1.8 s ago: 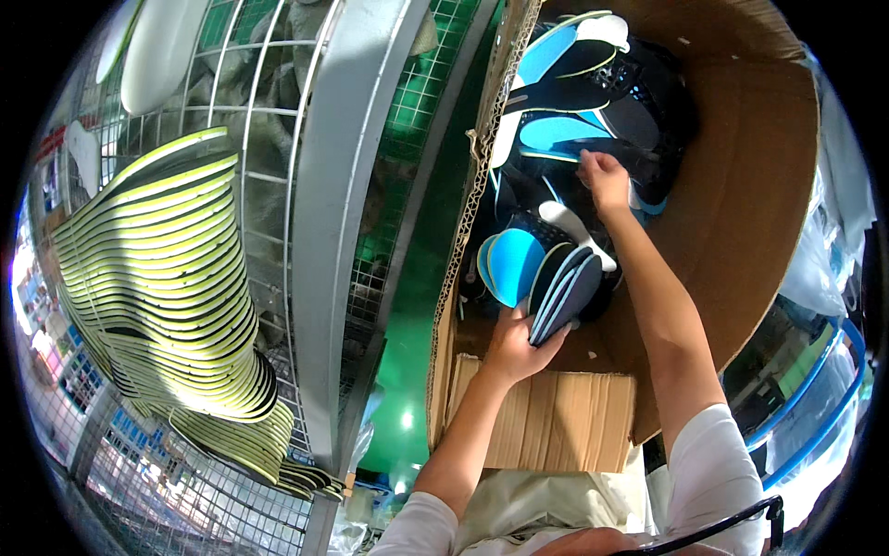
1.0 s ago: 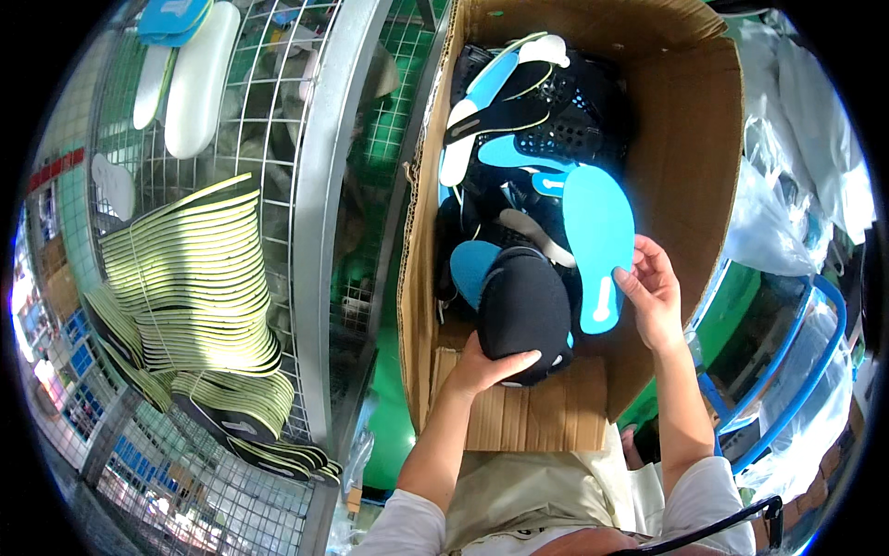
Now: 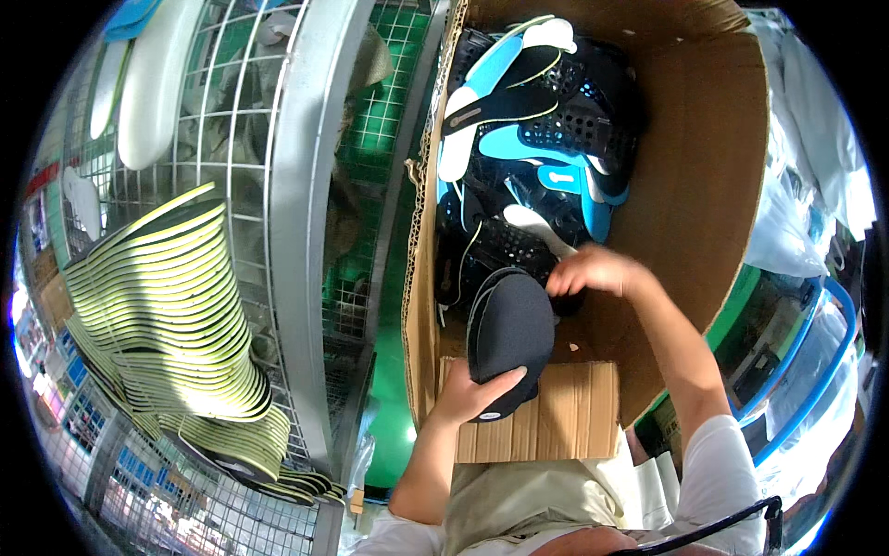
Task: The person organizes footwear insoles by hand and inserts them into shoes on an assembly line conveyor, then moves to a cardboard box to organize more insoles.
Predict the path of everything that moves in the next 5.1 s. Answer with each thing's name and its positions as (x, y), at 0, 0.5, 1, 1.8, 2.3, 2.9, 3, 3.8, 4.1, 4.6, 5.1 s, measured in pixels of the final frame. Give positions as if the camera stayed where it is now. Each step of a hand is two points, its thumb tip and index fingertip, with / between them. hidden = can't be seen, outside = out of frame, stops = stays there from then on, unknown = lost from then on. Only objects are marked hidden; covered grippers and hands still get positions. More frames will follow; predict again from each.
stack of black and blue insoles: (510, 338) (474, 337) (477, 335) (481, 324) (515, 372) (501, 416) (501, 417) (501, 445) (512, 450) (490, 441) (510, 342)
blue insole: (594, 208) (581, 199) (564, 169) (571, 170) (606, 351) (633, 400) (641, 403) (648, 432) (606, 425) hidden hidden
blue insole with white underside: (561, 178) (561, 178) (561, 178) (563, 149) (629, 210) (775, 521) (770, 529) hidden outside (596, 467) hidden
left hand: (517, 377)/(510, 345) (490, 346)/(477, 331) (493, 342)/(483, 328) (483, 357)/(476, 319) (484, 415)/(512, 341) (470, 448)/(508, 372) (470, 452)/(512, 382) (490, 500)/(503, 411) (497, 498)/(514, 416) (464, 496)/(490, 449) (525, 365)/(514, 335)
right hand: (561, 278)/(556, 280) (582, 185)/(593, 191) (577, 166)/(571, 160) (579, 165)/(570, 159) (614, 352)/(609, 343) (728, 366)/(719, 367) (708, 373)/(697, 373) (666, 393)/(674, 368) (608, 432)/(613, 388) (565, 453)/(563, 427) (566, 248)/(554, 261)

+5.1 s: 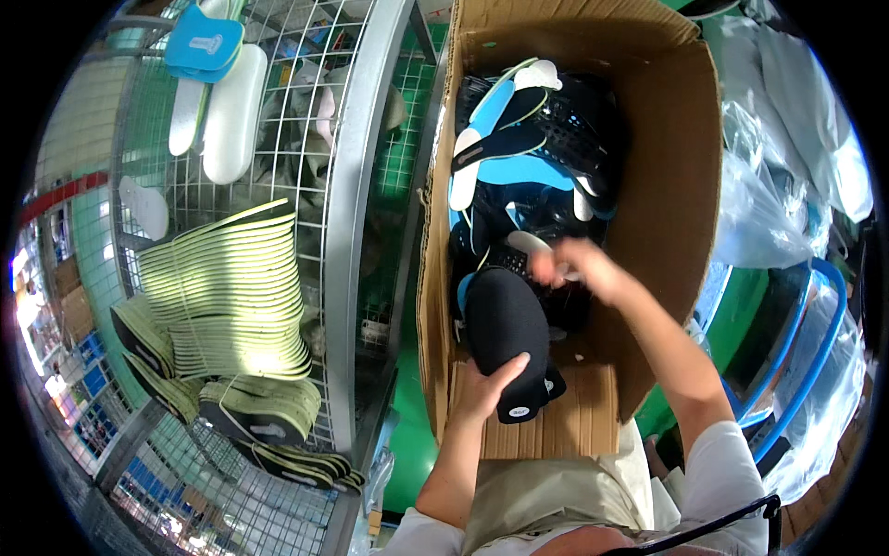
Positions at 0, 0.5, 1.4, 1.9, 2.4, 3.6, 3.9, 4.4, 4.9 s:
stack of black and blue insoles: (508, 338) (490, 328) (498, 319) (537, 352) (557, 381) (504, 343) (504, 336) (542, 334) (512, 413)
pair of black insoles with yellow edges: (501, 140) (496, 108) (628, 166) (666, 403) (705, 459) hidden hidden hidden hidden
blue insole with yellow edge: (490, 107) (490, 107) (490, 107) (490, 107) (490, 107) (486, 114) (540, 98) (642, 292) (600, 369)
left hand: (521, 355)/(513, 333) (500, 337)/(499, 333) (510, 352)/(503, 319) (543, 422)/(550, 350) (541, 461)/(563, 385) (524, 376)/(513, 348) (517, 356)/(509, 337) (549, 387)/(537, 334) (483, 469)/(498, 374)
right hand: (553, 257)/(545, 270) (516, 108)/(520, 114) (649, 164)/(655, 166) (679, 330)/(685, 291) (684, 368)/(697, 333) (498, 86)/(501, 73) (545, 98)/(556, 98) (654, 310)/(665, 273) (609, 389)/(620, 356)

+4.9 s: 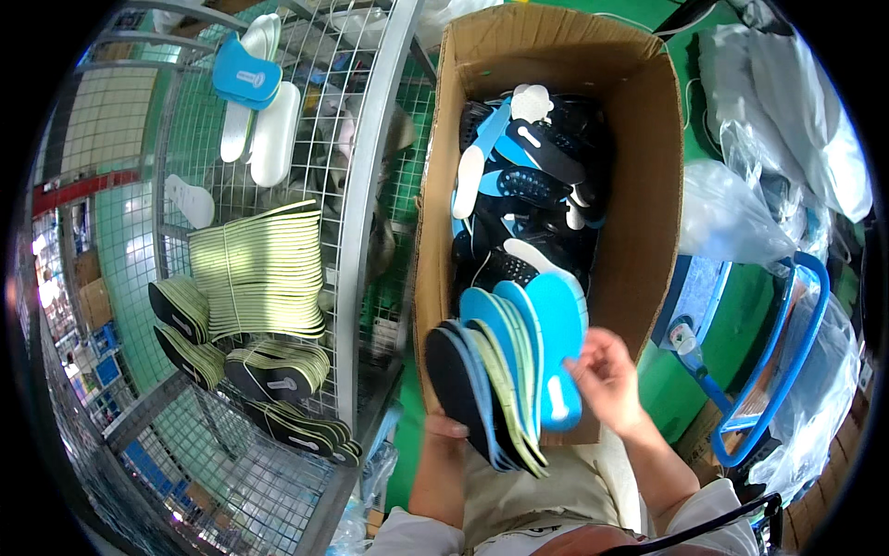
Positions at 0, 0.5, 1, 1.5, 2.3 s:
stack of black and blue insoles: (486, 385) (487, 362) (489, 325) (484, 319) (495, 353)
blue insole with yellow edge: (558, 345) (510, 299) hidden hidden hidden
black insole with yellow edge: (546, 152) (546, 152) (543, 154) (578, 164) (554, 355)
left hand: (458, 432)/(476, 352) (472, 407)/(484, 340) (492, 346)/(492, 325) (462, 362)/(474, 299) (484, 413)/(508, 364)
right hand: (571, 366)/(579, 337) (527, 357)/(513, 342) (579, 174)/(573, 178) (606, 167)/(621, 166) (574, 318)/(568, 296)

